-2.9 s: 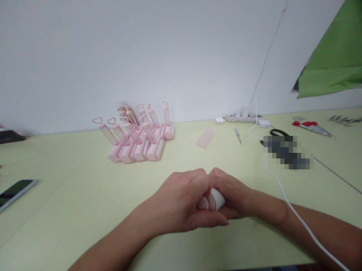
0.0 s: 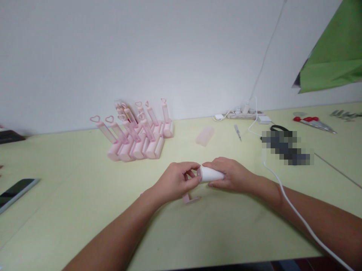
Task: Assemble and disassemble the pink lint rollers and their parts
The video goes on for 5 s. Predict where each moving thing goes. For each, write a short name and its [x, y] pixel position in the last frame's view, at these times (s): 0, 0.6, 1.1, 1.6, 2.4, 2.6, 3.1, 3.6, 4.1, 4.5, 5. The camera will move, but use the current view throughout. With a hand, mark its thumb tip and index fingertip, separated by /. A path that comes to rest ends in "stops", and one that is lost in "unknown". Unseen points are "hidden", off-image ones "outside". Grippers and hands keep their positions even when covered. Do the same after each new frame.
white lint paper roll: [212, 175] [212, 176] [220, 155] [218, 157] [216, 158] [216, 158] [217, 157] [222, 153] [220, 152] stops
pink roller frame: [187, 196] [187, 196] [187, 196] [187, 196] [187, 196] [187, 196] [187, 196] [187, 196] [187, 196] [184, 186] [192, 176]
translucent pink handle: hidden hidden hidden [158, 192] [158, 192] [158, 192] [158, 192] [158, 192] [158, 192] [167, 185] [178, 177]
round pink end cap: hidden hidden hidden [210, 169] [205, 168] [205, 168] [203, 165] [204, 164] [209, 177] [207, 175] [207, 175]
left hand: [200, 179]/[203, 172] [198, 181]/[203, 168] [200, 178]/[203, 172] [206, 177]/[203, 165] [208, 174]/[208, 165] [207, 174]/[207, 164] [204, 172]/[204, 158] [206, 172]/[204, 162] [208, 182]/[212, 176] [185, 168]/[188, 164] [188, 182]/[186, 180]
right hand: [210, 185]/[204, 171] [211, 185]/[204, 171] [216, 158]/[215, 154] [220, 152]/[215, 154] [219, 155]/[212, 156] [218, 155]/[212, 155] [219, 155]/[213, 154] [222, 153]/[222, 149] [216, 158]/[218, 150] [217, 154]/[224, 138] [217, 172]/[214, 170]

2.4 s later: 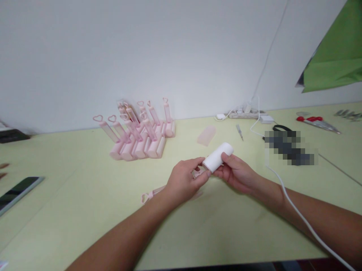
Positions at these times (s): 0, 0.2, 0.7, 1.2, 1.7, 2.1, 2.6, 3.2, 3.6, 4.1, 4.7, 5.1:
white lint paper roll: [218, 157] [219, 157] [219, 157] [224, 152] [222, 151] stops
pink roller frame: [189, 196] [189, 196] [189, 196] [189, 196] [189, 196] [185, 185] [194, 175] [222, 186] [232, 159] [239, 135] [235, 146] [236, 159]
translucent pink handle: [159, 191] [159, 191] [159, 191] [159, 191] [159, 191] [169, 184] [180, 176] [196, 180] [193, 174] [192, 176] [194, 178] [192, 175]
round pink end cap: [207, 167] [207, 167] [205, 164] [206, 163] [211, 176] [208, 174] stops
left hand: [210, 173]/[210, 165] [209, 173]/[209, 163] [205, 171]/[206, 157] [207, 171]/[205, 161] [210, 182]/[214, 175] [186, 167]/[190, 163] [190, 181]/[188, 179] [206, 191]/[198, 184] [199, 182]/[194, 180] [199, 184]/[194, 181] [200, 188]/[198, 175] [198, 183]/[196, 174]
right hand: [220, 154]/[214, 155] [220, 154]/[214, 155] [221, 155]/[214, 153] [224, 152]/[224, 149] [218, 157]/[220, 149] [219, 154]/[226, 138] [219, 171]/[216, 170] [220, 183]/[212, 184] [231, 157]/[228, 154] [243, 133]/[240, 141] [232, 145]/[233, 143] [233, 143]/[234, 139]

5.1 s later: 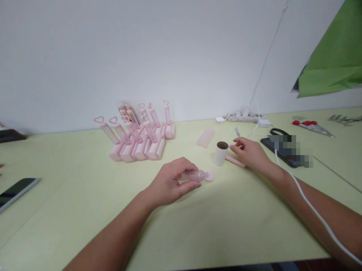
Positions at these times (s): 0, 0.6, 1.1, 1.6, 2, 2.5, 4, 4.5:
translucent pink handle: [193, 175] [203, 184] [205, 174] [226, 204] [241, 207] [238, 209] [221, 171] [234, 159]
pink heart-shaped handle cap: hidden hidden [183, 179] [208, 190] hidden hidden [181, 173] [182, 172]
left hand: [199, 184]/[197, 175] [206, 196]/[205, 190] [201, 186]/[200, 177] [203, 197]/[209, 190] [222, 210]/[213, 199] [220, 218]/[208, 208] [185, 173]/[185, 173] [186, 175]/[188, 172]
right hand: [232, 146]/[234, 142] [217, 185]/[209, 182] [222, 174]/[220, 173] [211, 199]/[209, 195] [219, 203]/[227, 216] [217, 207]/[222, 222] [223, 179]/[216, 173] [231, 161]/[236, 150]

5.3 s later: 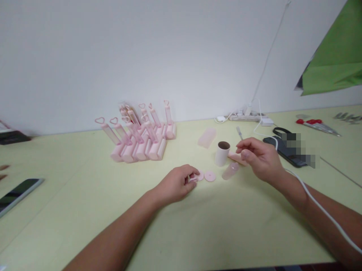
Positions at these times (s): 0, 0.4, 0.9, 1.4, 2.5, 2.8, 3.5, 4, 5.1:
white lint paper roll: [222, 154] [222, 154] [222, 154] [222, 154] [222, 154] [223, 150] [222, 152] [231, 151] [221, 166]
pink roller frame: [236, 158] [235, 157] [234, 156] [240, 136] [192, 158] [195, 161] [204, 170] stops
round pink end cap: [200, 176] [200, 176] [200, 176] [200, 176] [200, 176] [200, 176] [200, 176] [201, 182] [200, 165]
left hand: [195, 184]/[200, 177] [197, 185]/[202, 175] [196, 186]/[202, 178] [197, 186]/[202, 179] [181, 164]/[180, 153] [184, 162]/[182, 151] [190, 166]/[191, 167] [206, 188]/[201, 176] [200, 173]/[198, 162]
right hand: [237, 154]/[236, 151] [225, 163]/[225, 164] [235, 151]/[235, 150] [242, 143]/[240, 137] [231, 153]/[231, 141] [222, 159]/[221, 141] [225, 155]/[227, 152] [235, 154]/[239, 136] [227, 167]/[226, 159]

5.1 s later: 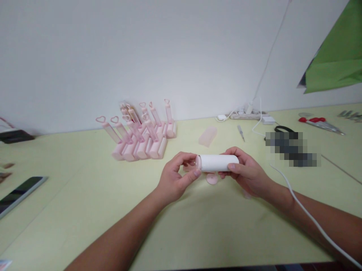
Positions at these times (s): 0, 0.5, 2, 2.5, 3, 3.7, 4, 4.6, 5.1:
white lint paper roll: [219, 163] [216, 176] [188, 157] [189, 155] [199, 161] [191, 153] [189, 152] [192, 154] [188, 151]
round pink end cap: [199, 163] [199, 166] [172, 147] hidden hidden hidden hidden hidden hidden
round pink end cap: [212, 178] hidden [211, 180] [217, 167] [221, 162] [210, 152] [208, 152] [213, 155] [207, 151]
left hand: [199, 172]/[197, 160] [200, 174]/[201, 163] [183, 155]/[175, 144] [186, 156]/[177, 146] [196, 164]/[188, 153] [187, 156]/[181, 147] [185, 154]/[181, 145] [188, 155]/[183, 144] [184, 152]/[183, 146]
right hand: [227, 166]/[226, 157] [221, 188]/[215, 169] [216, 185]/[213, 185] [220, 175]/[224, 178] [223, 171]/[224, 172] [226, 176]/[230, 154] [222, 191]/[217, 163] [223, 189]/[220, 159] [223, 190]/[214, 160]

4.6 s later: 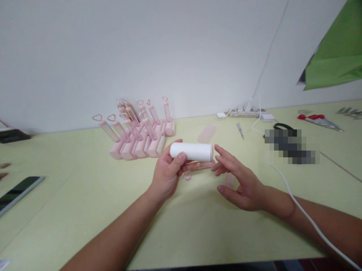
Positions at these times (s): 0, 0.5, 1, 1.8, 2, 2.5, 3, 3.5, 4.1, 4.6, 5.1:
white lint paper roll: [191, 152] [187, 149] [178, 148] [183, 152] [186, 154] [199, 168] [215, 189] [215, 192] [207, 191] [206, 192] [202, 180]
pink roller frame: [199, 166] [199, 166] [204, 168] [218, 167] [220, 163] [224, 182] [231, 196] [233, 174] [226, 183] [227, 185] [216, 177]
round pink end cap: hidden hidden hidden hidden hidden hidden hidden [227, 178] [222, 196] [220, 197] [213, 179]
round pink end cap: [212, 153] [206, 149] [196, 150] [199, 159] [201, 163] [206, 186] hidden hidden hidden hidden hidden
left hand: [186, 153]/[181, 142] [183, 150]/[181, 145] [172, 146]/[170, 143] [179, 148]/[173, 146] [182, 151]/[177, 147] [196, 157]/[192, 153] [215, 175]/[214, 162] [218, 211]/[227, 169] [215, 218]/[226, 186] [214, 211]/[225, 185] [206, 191]/[214, 166]
right hand: [222, 188]/[219, 157] [222, 188]/[213, 158] [220, 172]/[212, 165] [227, 152]/[228, 149] [228, 149]/[229, 148] [224, 153]/[221, 157] [224, 159]/[222, 171] [236, 177]/[223, 175] [222, 201]/[222, 187] [218, 202]/[220, 188] [218, 187]/[217, 172]

